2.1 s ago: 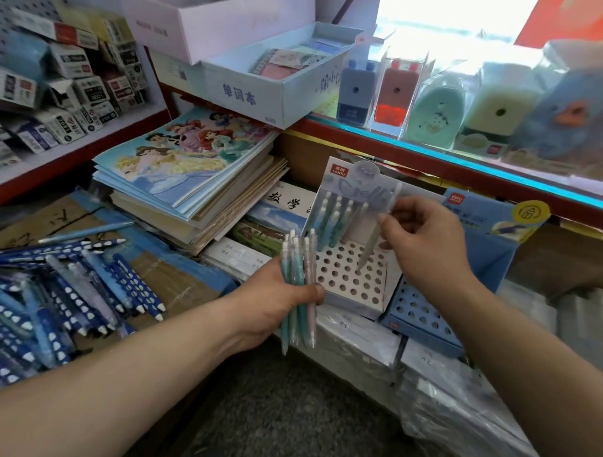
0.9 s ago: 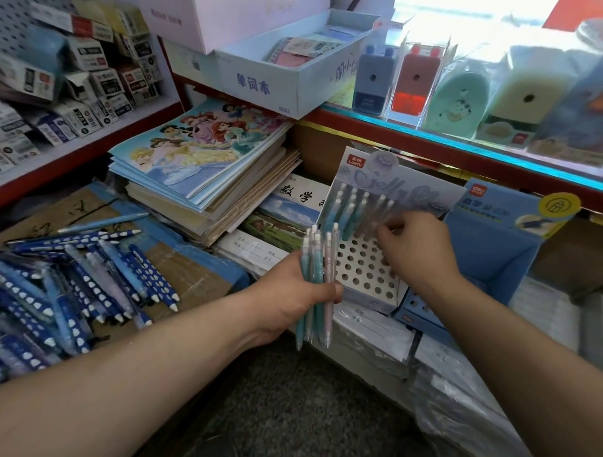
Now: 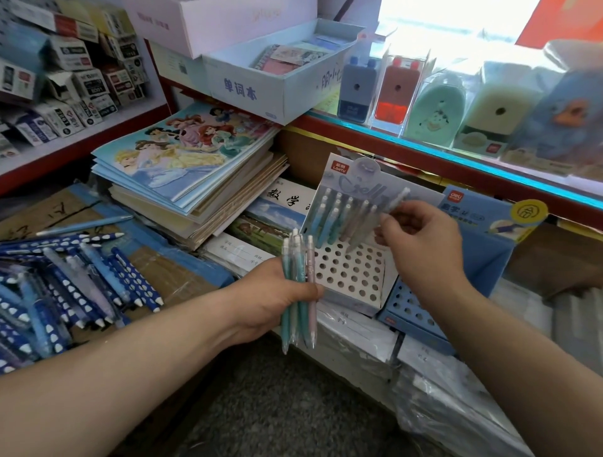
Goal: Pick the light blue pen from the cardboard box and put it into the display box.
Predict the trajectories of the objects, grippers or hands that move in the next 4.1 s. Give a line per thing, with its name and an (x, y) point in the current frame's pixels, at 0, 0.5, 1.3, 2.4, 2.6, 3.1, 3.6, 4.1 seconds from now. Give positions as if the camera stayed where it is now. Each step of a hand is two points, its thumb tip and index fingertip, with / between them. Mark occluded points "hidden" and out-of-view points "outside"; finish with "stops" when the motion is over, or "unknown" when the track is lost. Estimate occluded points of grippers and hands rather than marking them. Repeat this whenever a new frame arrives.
bunch of pastel pens: (297, 290) (298, 292) (309, 291) (315, 288) (314, 287) (323, 293) (326, 290) (317, 293)
pink pen: (312, 290) (314, 292) (324, 293) (389, 234) (386, 234) (377, 229) stops
teal pen: hidden hidden hidden hidden (322, 289) (334, 293) (376, 263) (397, 230)
left hand: (322, 294)/(326, 278) (322, 295)/(327, 277) (335, 295)/(343, 276) (348, 290)/(343, 275) (347, 289)/(340, 275) (360, 299)/(369, 281) (349, 288)/(356, 275) (345, 288)/(343, 279)
right hand: (383, 215)/(380, 210) (385, 215)/(380, 211) (379, 235)/(374, 251) (395, 223)/(394, 220) (393, 226)/(389, 226) (346, 254)/(359, 265) (385, 232)/(382, 238) (407, 214)/(406, 211)

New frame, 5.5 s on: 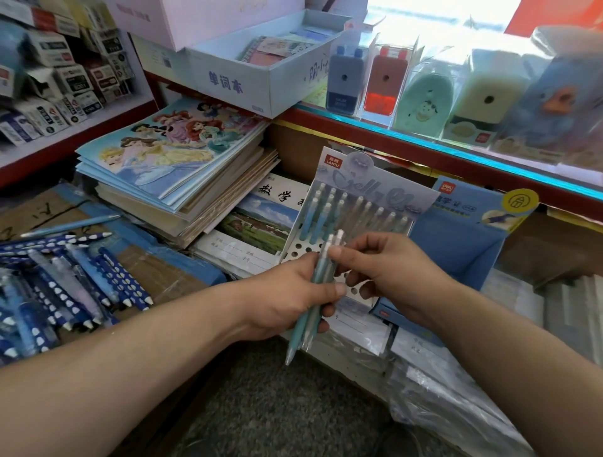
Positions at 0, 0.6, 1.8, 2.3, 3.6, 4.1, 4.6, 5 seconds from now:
bunch of pastel pens: (313, 297) (298, 286) (300, 281) (309, 281) (302, 276) stops
translucent gray pen: (322, 290) (336, 254) (343, 223) stops
teal pen: hidden hidden (305, 285) (322, 286) (363, 221) (360, 219) (355, 228) (355, 230)
left hand: (345, 287)/(353, 265) (334, 264)/(334, 262) (312, 277)/(322, 248) (328, 275)/(343, 256) (314, 272)/(326, 245) (315, 275)/(326, 246) (314, 274)/(327, 249) (316, 276)/(328, 252)
right hand: (328, 251)/(337, 259) (343, 230)/(342, 251) (340, 213)/(353, 224) (329, 249)/(339, 264) (369, 208)/(371, 199) (365, 205)/(368, 196) (359, 216)/(359, 218) (355, 224)/(355, 242)

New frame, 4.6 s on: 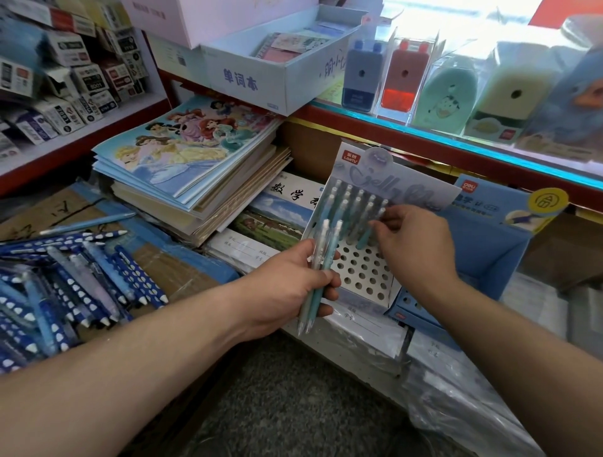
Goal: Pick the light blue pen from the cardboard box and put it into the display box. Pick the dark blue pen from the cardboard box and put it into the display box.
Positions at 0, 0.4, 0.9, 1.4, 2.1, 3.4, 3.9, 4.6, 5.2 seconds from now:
teal pen: (324, 275) (325, 277) (363, 264) (394, 226) (381, 236) (384, 235) hidden hidden hidden
translucent gray pen: (313, 275) (314, 277) (324, 281) (321, 281) (323, 277) (406, 234) (397, 238) hidden hidden
left hand: (330, 275)/(343, 249) (332, 277)/(344, 253) (340, 283)/(357, 266) (336, 283)/(349, 267) (336, 278)/(353, 261) (313, 255)/(306, 234) (283, 258)/(272, 229) outside outside
right hand: (375, 216)/(375, 218) (372, 224)/(371, 242) (380, 227)/(383, 228) (409, 205)/(412, 192) (388, 222)/(390, 218) (420, 215)/(425, 201) (409, 221)/(412, 206) (93, 384)/(101, 359) outside

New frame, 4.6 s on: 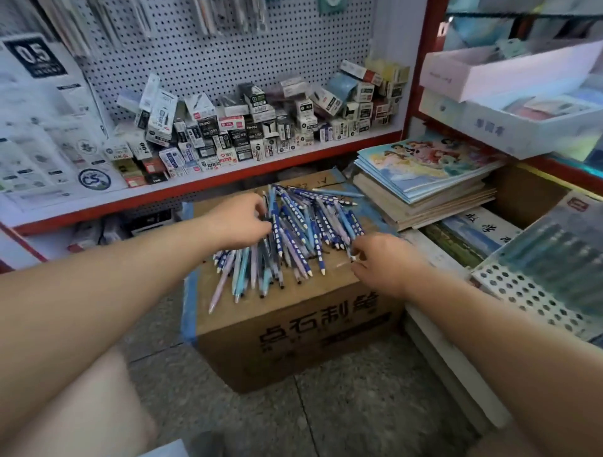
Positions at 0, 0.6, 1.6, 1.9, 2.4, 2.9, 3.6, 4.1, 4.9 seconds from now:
pink pen: hidden (283, 244) (267, 246) (273, 247) (274, 241) (264, 245) stops
pink pen: hidden hidden (314, 207) (331, 221) (276, 233) (266, 237) stops
pale green pen: hidden hidden hidden hidden (307, 205) (319, 209) (264, 234) (266, 239) (267, 241)
light blue pen: hidden (327, 214) (327, 214) (327, 214) (327, 214) (327, 214) (327, 214) (323, 204) (260, 228)
left hand: (272, 221)/(266, 214) (232, 238)/(234, 234) (271, 240)/(276, 245) (278, 244)/(282, 246) (279, 232)/(286, 234) (273, 244)/(277, 239) (272, 235)/(276, 234) (272, 241)/(275, 238) (275, 239)/(278, 239)
right hand: (350, 262)/(351, 255) (286, 257)/(295, 253) (300, 229)/(307, 237) (334, 235)/(345, 237) (281, 250)/(288, 250) (318, 220)/(333, 225) (264, 241)/(269, 242) (300, 234)/(317, 237) (267, 250)/(277, 250)

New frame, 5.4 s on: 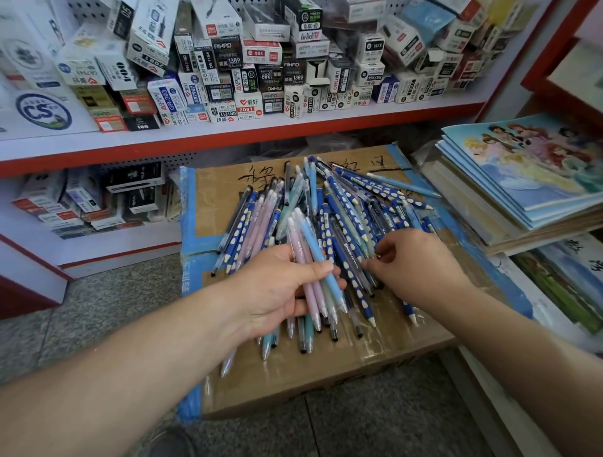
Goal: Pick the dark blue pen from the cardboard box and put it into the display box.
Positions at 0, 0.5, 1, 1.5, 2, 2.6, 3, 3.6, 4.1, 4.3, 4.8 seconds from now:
pink pen: (303, 273) (303, 274) (304, 274) (325, 277) (386, 308) outside outside outside outside outside outside
pink pen: (312, 269) (312, 269) (313, 269) (334, 271) (403, 306) outside outside outside outside outside outside
pale green pen: (322, 278) (323, 283) (324, 284) (345, 287) (415, 323) outside outside outside outside outside outside
light blue pen: (320, 261) (323, 263) (324, 264) (348, 269) (419, 301) outside outside outside outside outside outside
translucent gray-green pen: (347, 223) (347, 223) (354, 230) (388, 227) (462, 322) outside outside outside outside stops
left hand: (331, 269)/(331, 260) (334, 272)/(333, 260) (334, 275)/(331, 260) (355, 276)/(354, 266) (430, 314)/(432, 304) outside outside outside outside outside outside
right hand: (358, 256)/(377, 256) (359, 253)/(381, 251) (358, 258)/(374, 257) (401, 275)/(402, 279) (448, 333)/(450, 331) outside outside outside outside outside outside

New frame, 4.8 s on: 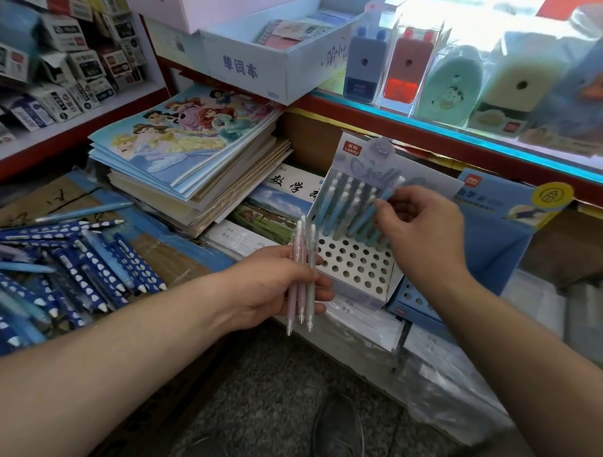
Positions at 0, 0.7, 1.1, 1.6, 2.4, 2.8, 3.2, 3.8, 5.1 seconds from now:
pink pen: (294, 277) (301, 282) (297, 279) (304, 283) (327, 295) (310, 285) (314, 286) (334, 294) (392, 240)
pink pen: (302, 270) (310, 274) (306, 270) (312, 275) (340, 286) (399, 225) (388, 227) (385, 234) (385, 234)
pale green pen: (312, 277) (320, 281) (383, 224) (385, 221) (385, 226) (385, 226) hidden hidden hidden
light blue pen: (375, 207) (356, 227) stops
left hand: (316, 279)/(322, 266) (320, 284)/(331, 269) (318, 282)/(325, 267) (324, 286)/(331, 271) (340, 299)/(356, 283) (327, 287)/(338, 275) (327, 288)/(339, 278) (340, 296)/(354, 280) (288, 255)/(283, 240)
right hand: (378, 199)/(376, 196) (352, 218)/(353, 237) (390, 205)/(399, 201) (389, 204)/(396, 197) (342, 251)/(344, 257) (399, 210)/(410, 211) (388, 217)/(397, 218) (363, 235)/(370, 257) (383, 231)/(401, 235)

